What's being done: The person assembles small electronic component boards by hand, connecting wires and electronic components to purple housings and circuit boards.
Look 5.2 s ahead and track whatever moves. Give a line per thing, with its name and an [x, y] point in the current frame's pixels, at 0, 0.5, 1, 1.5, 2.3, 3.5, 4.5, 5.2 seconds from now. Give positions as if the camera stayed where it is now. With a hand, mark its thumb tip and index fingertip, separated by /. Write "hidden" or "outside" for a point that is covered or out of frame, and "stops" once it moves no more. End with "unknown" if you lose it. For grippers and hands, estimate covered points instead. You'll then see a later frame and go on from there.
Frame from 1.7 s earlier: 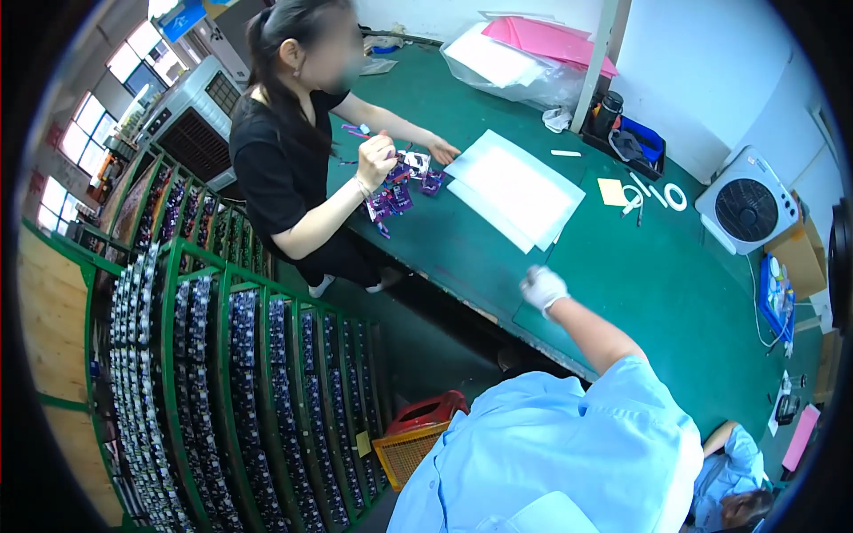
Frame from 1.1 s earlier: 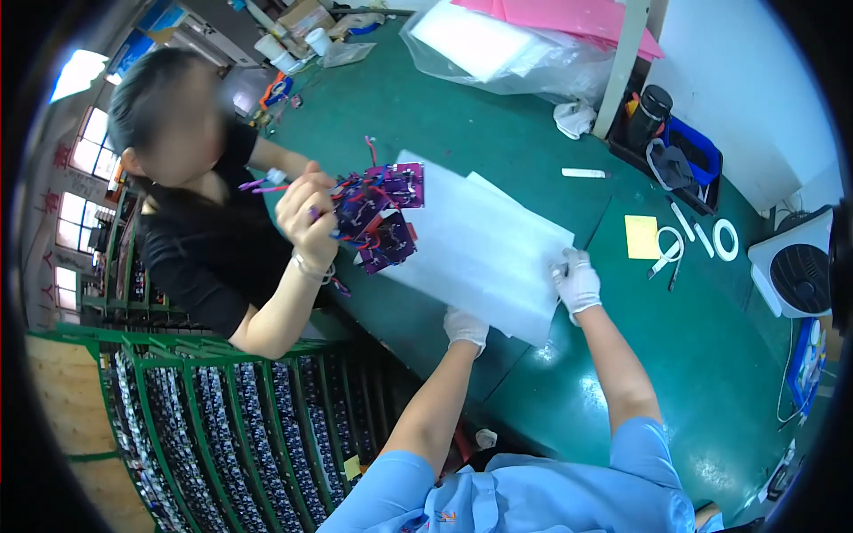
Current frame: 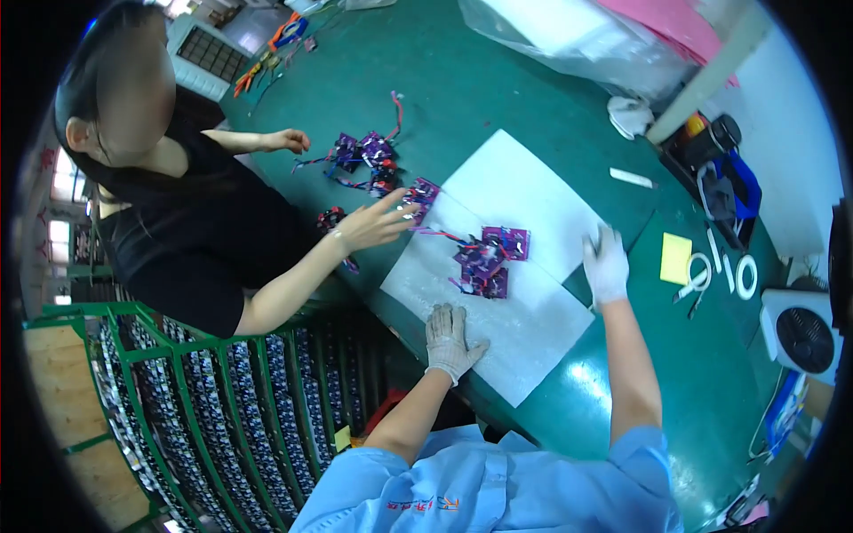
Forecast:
purple circuit board with wires: [484, 277] [484, 277] [484, 277] [491, 307] [490, 323] [465, 505] [419, 484] [450, 458]
white foam sheet: [485, 314] [472, 303] stops
flat metal blade tool: hidden hidden hidden hidden hidden outside outside [568, 483]
left hand: [484, 345]/[459, 311] [462, 342]/[451, 305] [433, 329]/[435, 311] [479, 284]/[478, 286] [447, 337]/[456, 310] [453, 483]/[474, 475] [465, 448]/[446, 417] [411, 445]/[517, 385]
right hand: [586, 241]/[600, 228] [541, 314]/[551, 305] [506, 402]/[498, 402] [552, 433]/[547, 431] [492, 326]/[502, 322] outside outside/[474, 523] [491, 491]/[518, 463]

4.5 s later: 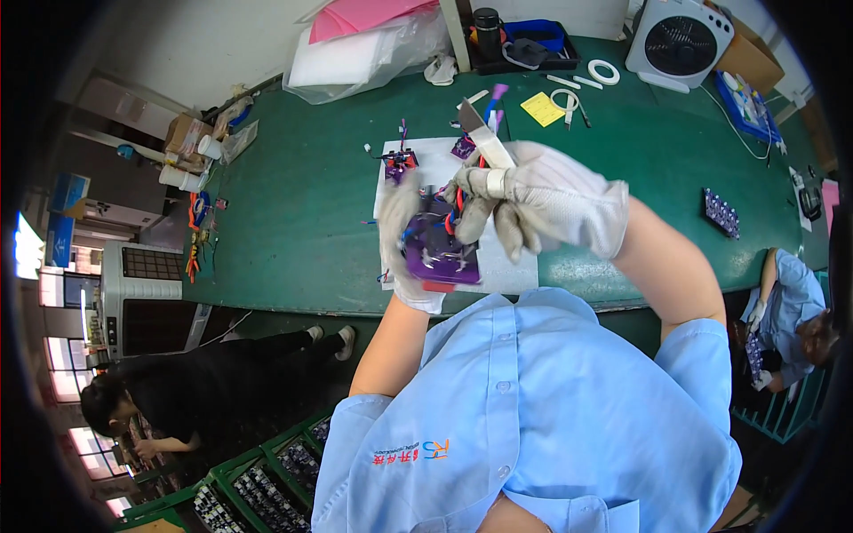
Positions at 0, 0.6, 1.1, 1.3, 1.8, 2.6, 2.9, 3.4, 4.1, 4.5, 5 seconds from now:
purple circuit board with wires: [443, 243] [443, 216] [465, 216] [473, 203] [488, 266] [524, 278] [526, 261] [525, 251] [520, 193] [432, 244] [488, 287]
flat metal blade tool: [482, 133] [457, 128] [495, 158] [525, 151] [523, 193] [518, 246] [530, 233] [559, 206] hidden hidden hidden
left hand: [470, 238]/[416, 195] [415, 222]/[449, 178] [427, 215]/[481, 209] [473, 224]/[423, 188] [473, 218]/[503, 230] [505, 272]/[503, 265] [508, 250]/[504, 246] [502, 239]/[497, 241] [529, 259]/[519, 255] [402, 269]/[417, 248] [447, 285]/[451, 280]
right hand: [463, 171]/[467, 196] [424, 148]/[454, 164] [473, 176]/[485, 185] [498, 157]/[498, 178] [480, 252]/[473, 242] [504, 254]/[518, 251] [515, 249]/[530, 250] [541, 212]/[535, 218] [495, 136]/[498, 147] [443, 217]/[440, 230] [478, 230]/[468, 219]

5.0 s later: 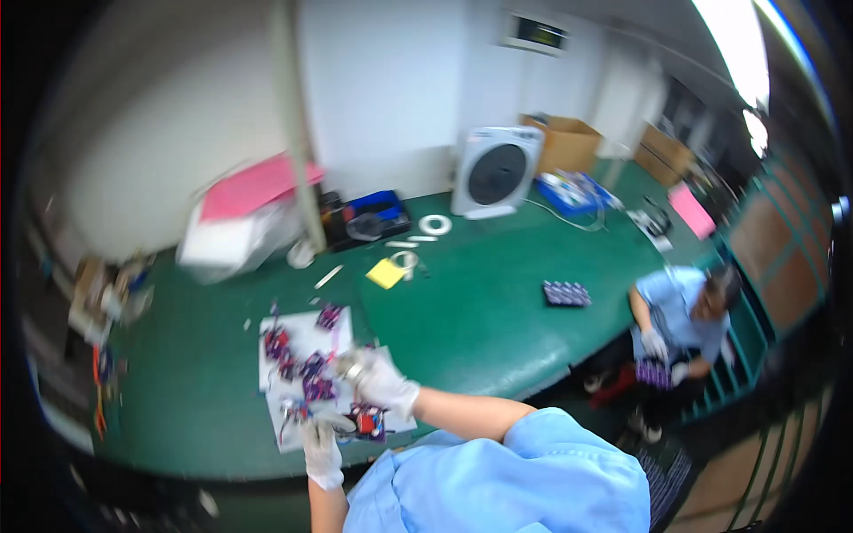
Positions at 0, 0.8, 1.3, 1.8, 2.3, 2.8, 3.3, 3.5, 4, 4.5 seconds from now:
purple circuit board with wires: [365, 421] [377, 346] [360, 358] [382, 370] [382, 374] [390, 374] [374, 351] [360, 354] [343, 361] [356, 365]
flat metal blade tool: hidden hidden hidden [415, 337] [412, 355] [412, 342] [395, 314] [395, 321] hidden hidden
left hand: [330, 423]/[334, 420] [336, 328]/[375, 323] [326, 341]/[346, 329] [330, 346]/[354, 360] [365, 375]/[372, 373] [390, 389]/[356, 338] [401, 404]/[347, 336] [375, 386]/[339, 344] [304, 349]/[348, 343] [344, 369]/[332, 368]
right hand: [344, 375]/[335, 368] [378, 371]/[372, 314] [370, 385]/[352, 321] [398, 349]/[382, 340] [394, 371]/[382, 358] [410, 353]/[380, 349] [395, 318]/[358, 321] [371, 336]/[356, 316] [350, 348]/[347, 328] [358, 369]/[361, 340]

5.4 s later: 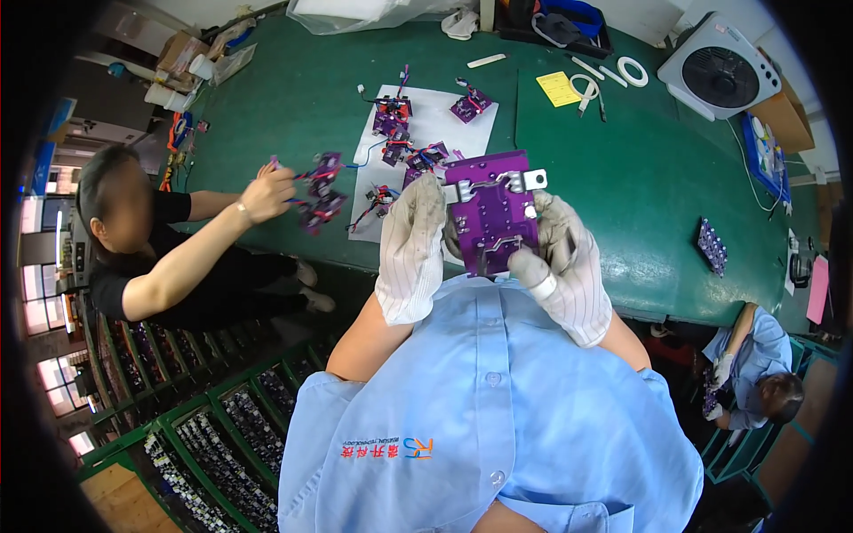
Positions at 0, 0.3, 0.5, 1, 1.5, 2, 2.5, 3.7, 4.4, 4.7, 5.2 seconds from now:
purple circuit board with wires: [490, 212] [498, 193] [499, 195] [505, 204] [503, 201] [513, 201] [548, 228] [597, 171] stops
purple circuit board with wires: [501, 171] [501, 171] [501, 171] [501, 171] [501, 171] [501, 171] [501, 171] [513, 150] [536, 228] [536, 235] [546, 232]
flat metal blade tool: hidden [587, 219] [594, 197] [609, 218] [599, 204] [597, 202] [583, 175] hidden [536, 196] [536, 200] [559, 201]
left hand: [431, 203]/[434, 181] [495, 230]/[479, 181] [472, 211]/[465, 181] [463, 209]/[463, 177] [394, 174]/[469, 167] [436, 195]/[476, 176] [519, 212]/[534, 186] [521, 163]/[519, 167] [519, 269]/[550, 237] [525, 240]/[539, 217] [523, 234]/[540, 212]
right hand: [519, 258]/[527, 192] [528, 240]/[530, 187] [545, 216]/[525, 191] [575, 203]/[535, 193] [573, 191]/[531, 190] [583, 191]/[533, 194] [586, 168]/[543, 158] [565, 158]/[556, 165] [529, 178]/[476, 212] [529, 185]/[485, 188] [551, 189]/[504, 194]

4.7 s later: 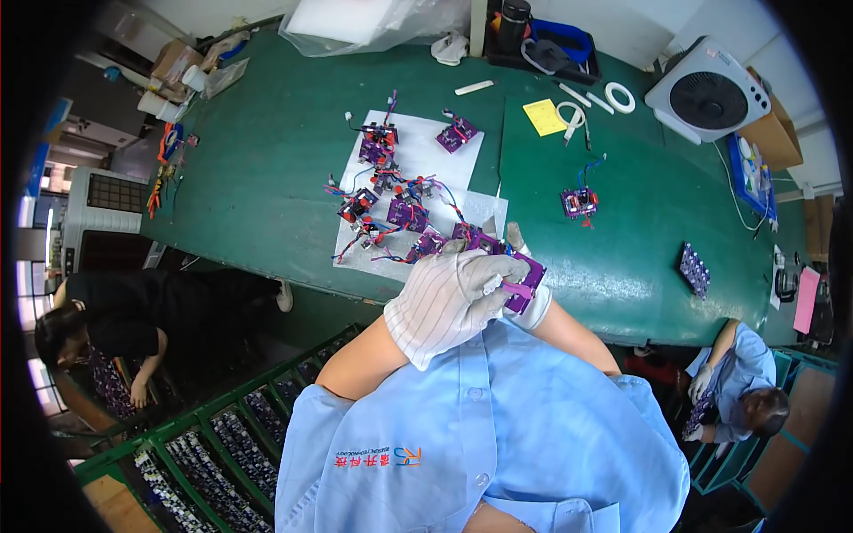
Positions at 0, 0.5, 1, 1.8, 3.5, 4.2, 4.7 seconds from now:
purple circuit board with wires: [513, 277] [522, 274] [534, 269] [503, 260] [454, 280] [490, 251] [497, 279]
flat metal blade tool: [516, 239] [538, 239] [574, 225] hidden [477, 249] [596, 265] hidden
left hand: [501, 289]/[515, 267] [498, 285]/[515, 263] [496, 282]/[515, 255] [463, 256]/[477, 227] [455, 242]/[451, 249] [417, 213]/[431, 235] [433, 208]/[466, 231]
right hand: [509, 223]/[466, 226] [530, 228]/[485, 233] [588, 248]/[516, 205] [481, 322]/[532, 234] [468, 269]/[469, 261] [556, 252]/[543, 252] [555, 220]/[531, 230]

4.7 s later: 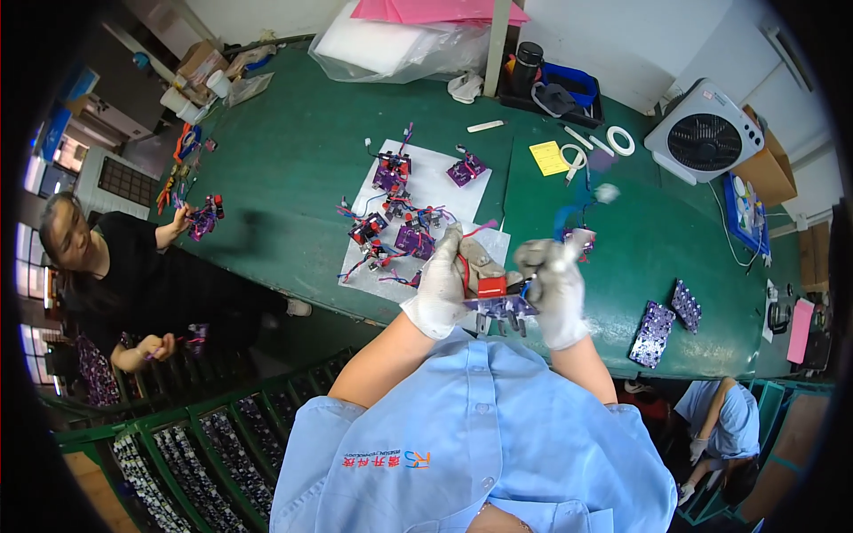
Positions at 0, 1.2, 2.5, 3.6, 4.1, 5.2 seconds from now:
purple circuit board with wires: [500, 298] [517, 282] [548, 309] [506, 292] [509, 292] [507, 260]
flat metal blade tool: hidden [563, 274] [612, 319] [584, 268] [580, 248] [576, 277]
left hand: [447, 230]/[476, 252] [488, 236]/[500, 239] [521, 372]/[532, 260] [480, 282]/[485, 258] [456, 282]/[468, 258] [499, 290]/[480, 259]
right hand: [555, 246]/[534, 255] [530, 280]/[535, 244] [568, 323]/[587, 247] [528, 283]/[528, 261] [552, 260]/[536, 247] [529, 289]/[520, 266]

